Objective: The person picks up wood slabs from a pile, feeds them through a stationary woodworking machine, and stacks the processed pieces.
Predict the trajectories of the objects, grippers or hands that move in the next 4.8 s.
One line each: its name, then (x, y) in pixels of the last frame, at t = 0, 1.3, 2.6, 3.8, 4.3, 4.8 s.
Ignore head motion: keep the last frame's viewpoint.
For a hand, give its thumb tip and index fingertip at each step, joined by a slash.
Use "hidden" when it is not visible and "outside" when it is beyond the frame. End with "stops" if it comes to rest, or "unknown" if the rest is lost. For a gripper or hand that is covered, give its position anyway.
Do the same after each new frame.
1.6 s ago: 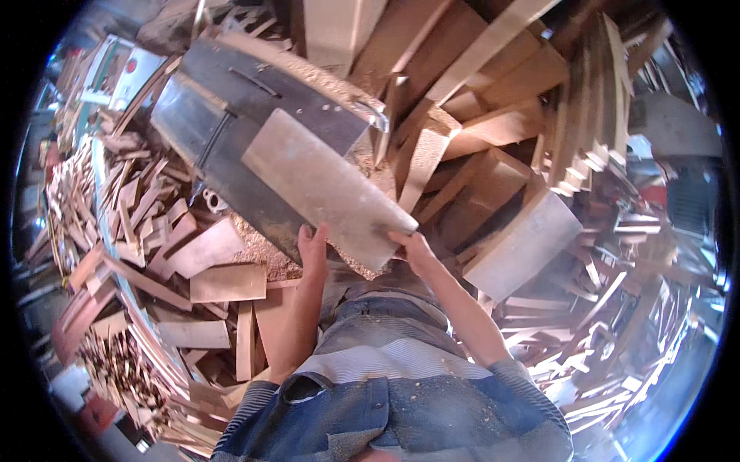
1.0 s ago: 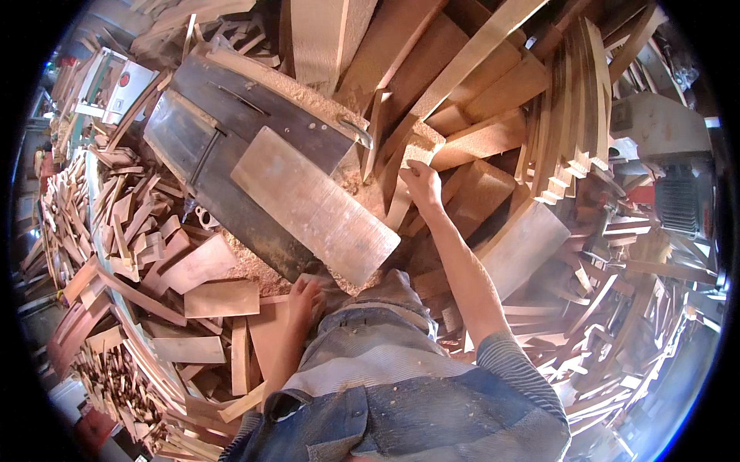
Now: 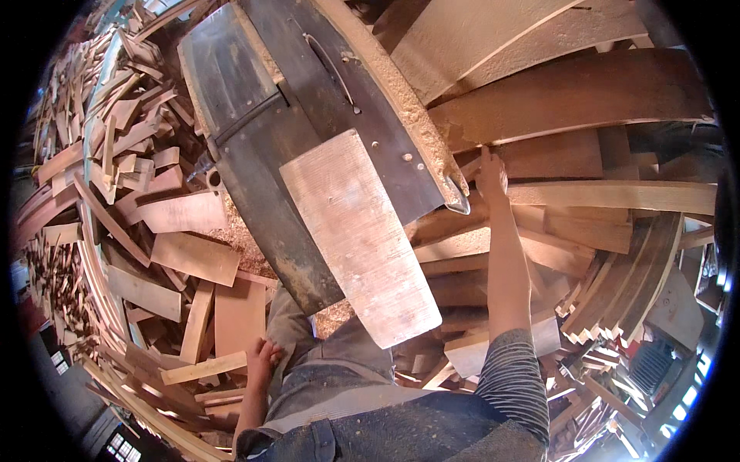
wide wooden slab: (358, 237) (364, 235) (367, 241) (389, 213) (387, 209) (375, 197)
narrow pale wooden batten: (472, 167) (475, 281) (407, 138) stops
left hand: (269, 341)/(270, 343) (436, 324)/(430, 300) (353, 285)/(345, 275) (376, 206)/(341, 206) (368, 198)/(330, 200) (346, 183)/(321, 179)
right hand: (481, 168)/(481, 158) (517, 343)/(510, 336) (460, 257)/(452, 257) (444, 287)/(433, 289) (431, 288)/(428, 295) (420, 277)/(417, 285)

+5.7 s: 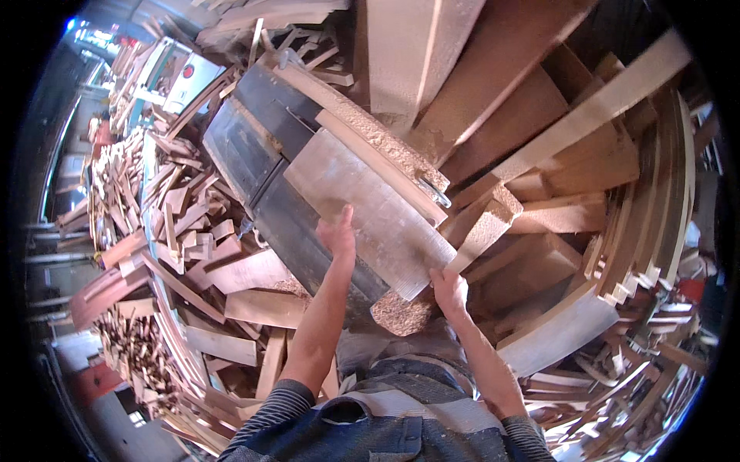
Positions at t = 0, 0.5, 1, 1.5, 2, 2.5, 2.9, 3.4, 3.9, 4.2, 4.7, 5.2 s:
wide wooden slab: (368, 210) (364, 202) (359, 199) (353, 193) (349, 187) (344, 183) (344, 175) (326, 175) (322, 168) (319, 164) (315, 154) (306, 152)
left hand: (348, 208)/(332, 212) (352, 200)/(334, 213) (349, 195)/(332, 206) (345, 190)/(327, 201) (340, 184)/(323, 197) (338, 179)/(321, 191) (330, 218)/(305, 221) (390, 258)/(368, 239) (390, 226)/(372, 206) (386, 223)/(367, 202) (379, 213)/(361, 192) (370, 209)/(353, 187)
right hand: (432, 271)/(437, 282) (434, 262)/(439, 273) (433, 254)/(437, 267) (428, 248)/(433, 263) (424, 244)/(427, 259) (420, 236)/(423, 252) (416, 227)/(420, 240) (403, 217)/(407, 229) (398, 210)/(404, 220) (391, 206)/(398, 215) (388, 198)/(392, 208) (377, 190)/(381, 204)

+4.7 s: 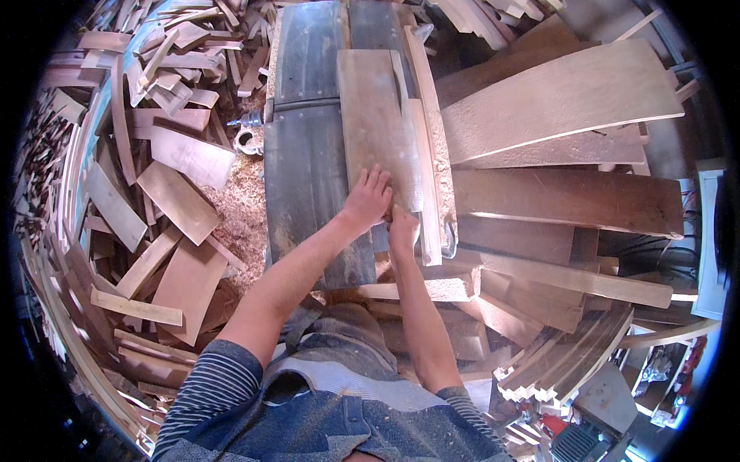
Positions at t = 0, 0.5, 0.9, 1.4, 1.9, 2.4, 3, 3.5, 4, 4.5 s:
wide wooden slab: (380, 125) (375, 115) (375, 109) (374, 103) (378, 97) (373, 96) (373, 93) (373, 92) (372, 82) (371, 75)
left hand: (380, 214)/(385, 187) (377, 205)/(381, 177) (376, 197)/(381, 167) (376, 187)/(379, 158) (378, 179)/(381, 150) (373, 174)/(375, 142) (386, 172)/(373, 142) (383, 168)/(375, 140) (381, 155)/(373, 130) (381, 145)/(372, 120)
right hand: (395, 207)/(388, 217) (392, 195)/(385, 208) (392, 187)/(384, 199) (390, 177)/(384, 190) (393, 174)/(389, 184) (418, 168)/(420, 166) (416, 168)/(419, 168) (416, 166)/(418, 164) (414, 153)/(417, 153) (414, 142)/(415, 139)

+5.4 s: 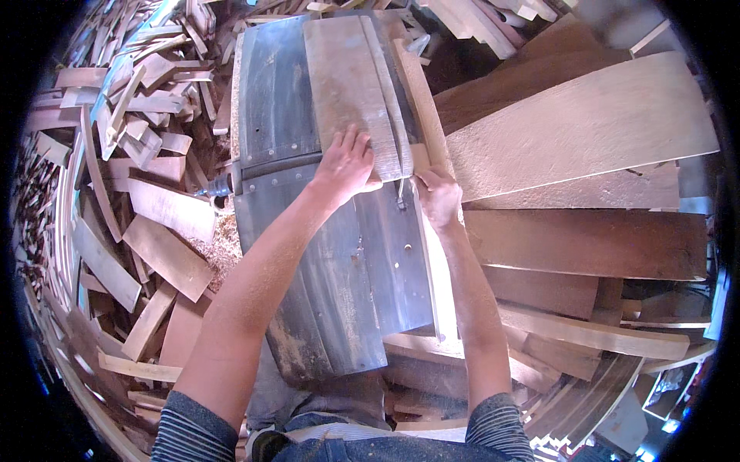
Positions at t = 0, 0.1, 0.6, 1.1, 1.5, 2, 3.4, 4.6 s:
wide wooden slab: (350, 92) (345, 84) (312, 49) (270, 47) (263, 52) (269, 69) (398, 308) (384, 282)
narrow sawn wood strip: (390, 92) (386, 84) (380, 39) (390, 29) (372, 130) (298, 325) stops
left hand: (374, 181)/(362, 151) (370, 172)/(360, 143) (340, 116)/(333, 85) (266, 115)/(256, 84) (238, 94)/(239, 97) (231, 106)/(241, 106) (389, 289)/(362, 282) (363, 247)/(342, 244)
right hand: (415, 177)/(418, 175) (412, 166)/(414, 164) (417, 93)/(420, 91) (428, 61)/(435, 66) (448, 306)/(446, 293) (340, 404)/(342, 395) (422, 383)/(418, 379) (407, 368)/(396, 377)

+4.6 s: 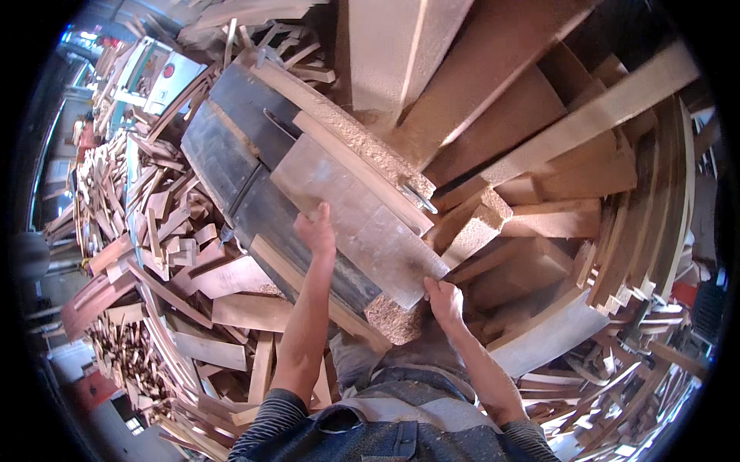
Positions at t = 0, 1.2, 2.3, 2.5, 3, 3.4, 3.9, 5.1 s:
wide wooden slab: (356, 217) (347, 195) (332, 177) (331, 172) (326, 165) (314, 166) (306, 162) (294, 146)
left hand: (324, 203)/(315, 211) (322, 184)/(309, 192) (394, 240)/(386, 227) (394, 235)/(385, 221) (382, 222)/(375, 209) (374, 216)/(367, 205) (365, 213)/(357, 199) (349, 206)/(333, 187)
right hand: (427, 280)/(429, 295) (425, 253)/(427, 271) (409, 220)/(407, 233) (404, 213)/(399, 222) (397, 206)/(392, 215) (383, 202)/(383, 215) (371, 198)/(371, 210) (355, 185)/(360, 201)

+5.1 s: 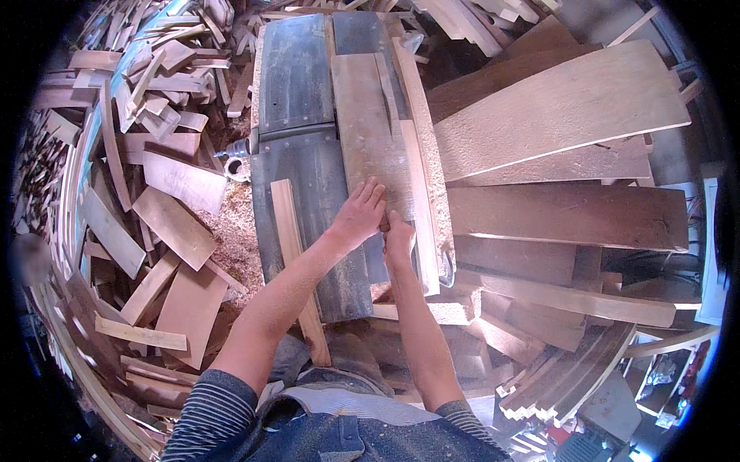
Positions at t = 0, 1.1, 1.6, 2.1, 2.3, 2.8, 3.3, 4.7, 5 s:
wide wooden slab: (372, 136) (370, 119) (368, 113) (365, 103) (363, 101) (362, 93) (359, 79) (285, 38) (257, 110)
narrow sawn wood strip: hidden hidden hidden hidden hidden hidden (385, 81) (430, 105) (344, 259)
left hand: (375, 225)/(379, 200) (363, 202)/(369, 175) (364, 198)/(369, 172) (365, 187)/(370, 159) (364, 182)/(369, 154) (364, 170)/(368, 144) (363, 154)/(367, 126) (276, 44)/(286, 53) (218, 176)/(240, 163)
right hand: (392, 212)/(381, 225) (405, 206)/(408, 204) (404, 197)/(407, 195) (405, 184)/(408, 181) (406, 180)/(408, 177) (408, 168)/(407, 166) (403, 150)/(404, 148) (470, 222)/(471, 201) (373, 350)/(377, 335)

